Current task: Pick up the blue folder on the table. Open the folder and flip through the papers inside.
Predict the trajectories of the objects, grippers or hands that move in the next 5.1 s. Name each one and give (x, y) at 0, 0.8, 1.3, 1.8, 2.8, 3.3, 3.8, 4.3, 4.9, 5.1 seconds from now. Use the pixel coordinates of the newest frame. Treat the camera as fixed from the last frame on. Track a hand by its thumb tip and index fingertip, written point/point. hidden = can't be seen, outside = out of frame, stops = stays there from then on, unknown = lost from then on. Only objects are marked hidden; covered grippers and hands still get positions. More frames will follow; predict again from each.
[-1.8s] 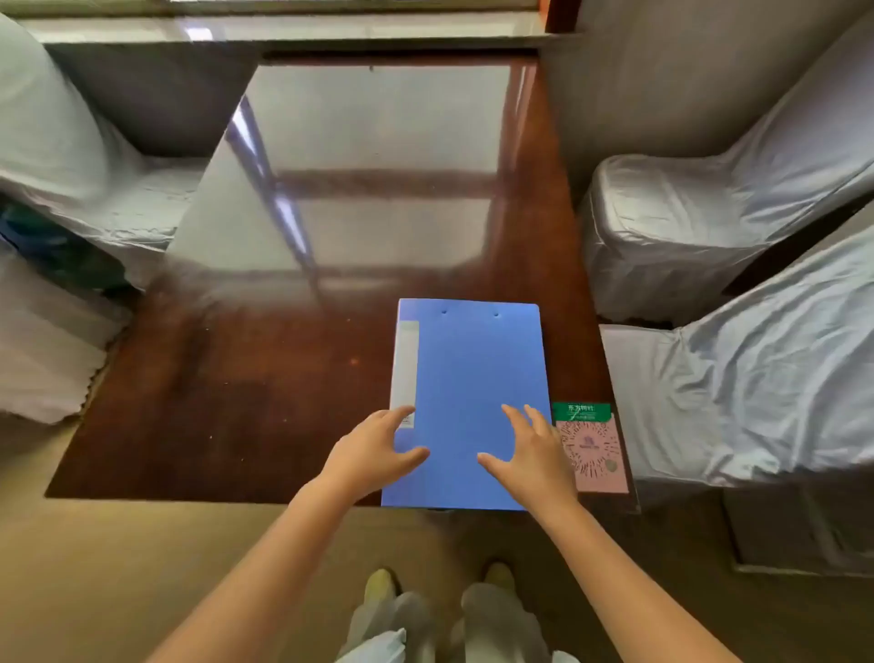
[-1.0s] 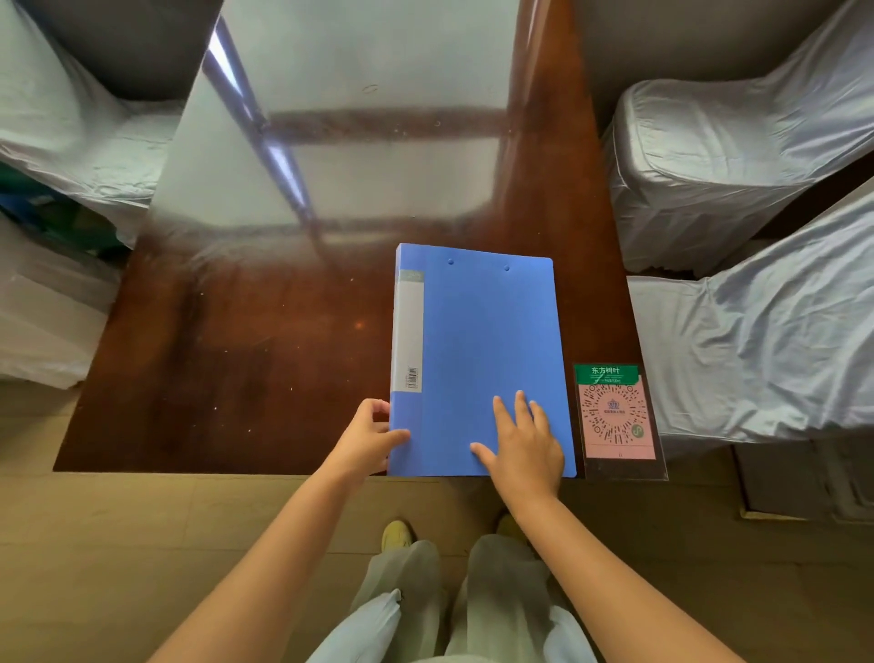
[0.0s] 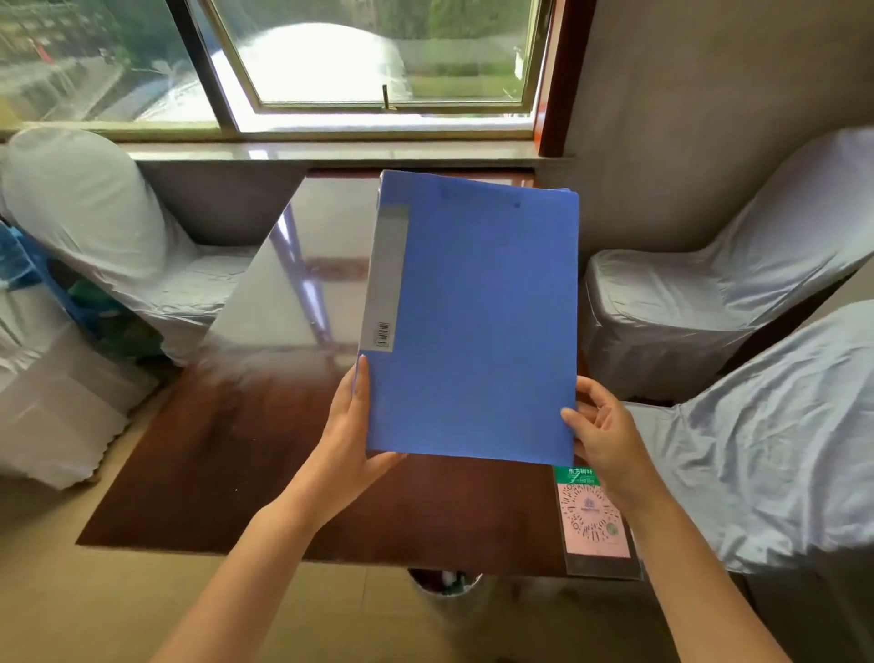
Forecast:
blue plastic folder: (471, 317) (391, 311) (379, 313) (364, 322) (385, 325) (371, 315) (373, 312) (365, 313) (376, 321) (378, 322)
orange-banded drinks menu sheet: hidden (506, 314) (510, 312) (492, 314) (321, 319) (310, 306) (313, 309) (309, 307) hidden hidden
orange-banded drinks menu sheet: hidden hidden hidden hidden (515, 321) (503, 313) (505, 306) (503, 307) (313, 301) (319, 307)
left hand: (412, 440)/(367, 350) (376, 413)/(379, 397) (377, 445)/(366, 404) (367, 450)/(353, 406) (384, 456)/(384, 414) (362, 446)/(358, 411) (364, 444)/(358, 411) (365, 449)/(354, 409) (372, 451)/(378, 409) (362, 451)/(367, 409)
right hand: (560, 402)/(556, 377) (577, 406)/(594, 368) (592, 403)/(622, 334) (605, 349)/(582, 354) (404, 399)/(394, 357) (598, 417)/(585, 368) (592, 382)/(589, 372) (588, 357)/(577, 334) (344, 420)/(334, 361) (331, 443)/(321, 390)

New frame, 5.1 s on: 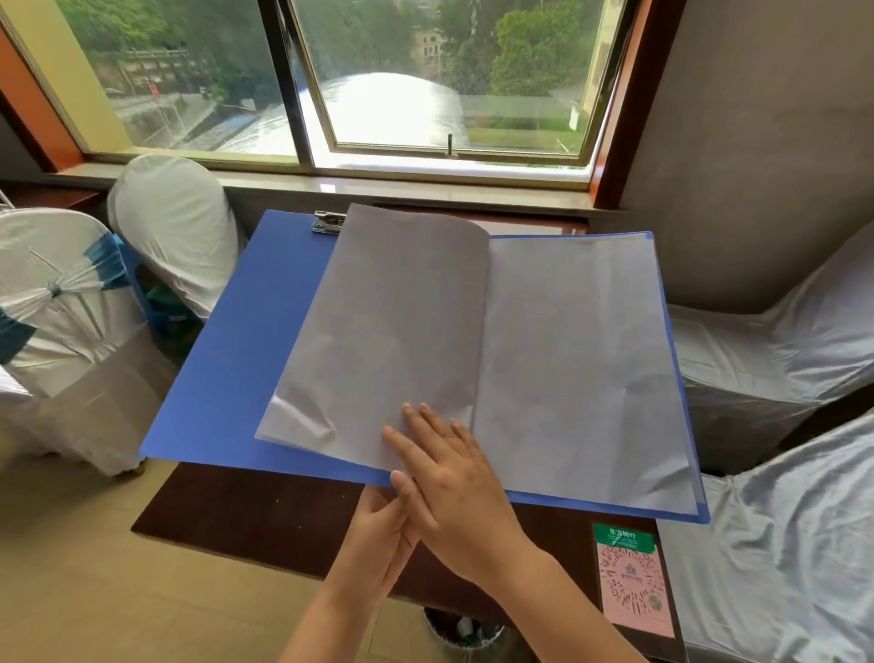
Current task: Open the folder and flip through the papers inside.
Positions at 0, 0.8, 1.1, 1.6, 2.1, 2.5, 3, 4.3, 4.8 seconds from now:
blue plastic folder: (442, 358) (430, 354) (427, 350) (420, 351) (437, 357) (450, 366) (437, 362) (415, 362) (485, 374)
orange-banded drinks menu sheet: (392, 339) (371, 343) (371, 342) (368, 342) (386, 346) hidden hidden hidden hidden
illustrated drinks menu sheet with blank reverse: (580, 366) (561, 356) (560, 355) (556, 359) (530, 329) (399, 339) (385, 349) (372, 332) hidden
left hand: (415, 481)/(421, 440) (403, 480)/(405, 440) (404, 480)/(405, 439) (403, 479)/(405, 442) (424, 482)/(424, 441) (423, 488)/(437, 456) (412, 490)/(411, 446) (387, 497)/(391, 445) (391, 428)/(417, 433)
right hand: (390, 469)/(384, 416) (648, 455)/(642, 412) (640, 440)/(640, 434) (637, 426)/(637, 404) (503, 414)/(493, 362) (398, 477)/(392, 412) (571, 417)/(589, 360) (625, 470)/(637, 422) (622, 458)/(619, 401)

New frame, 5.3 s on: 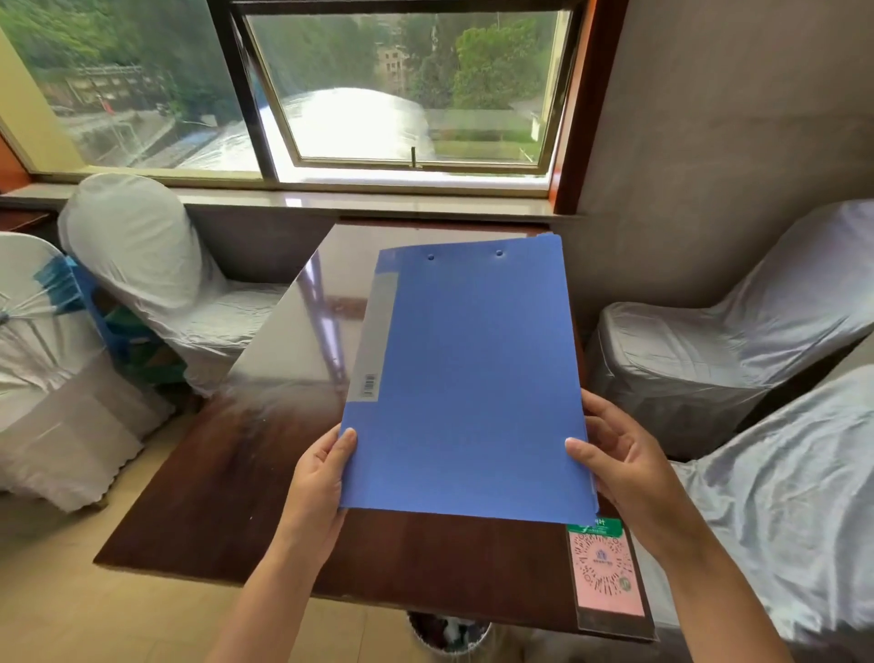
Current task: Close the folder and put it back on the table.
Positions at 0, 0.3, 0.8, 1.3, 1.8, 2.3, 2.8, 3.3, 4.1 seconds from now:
blue plastic folder: (470, 376) (474, 412) (466, 482) (466, 482) (471, 485) (480, 497) (487, 497) stops
left hand: (358, 432)/(379, 419) (384, 468)/(392, 453) (395, 528)/(400, 518) (433, 581)/(426, 514) (409, 618)/(419, 551) (415, 621)/(428, 566) (421, 619)/(433, 566) (424, 619)/(436, 568) (428, 619)/(438, 570)
right hand: (565, 444)/(565, 392) (559, 468)/(560, 441) (537, 529)/(541, 520) (483, 584)/(488, 521) (499, 615)/(501, 541) (528, 617)/(520, 555) (537, 617)/(527, 556) (541, 619)/(530, 560) (544, 625)/(535, 566)

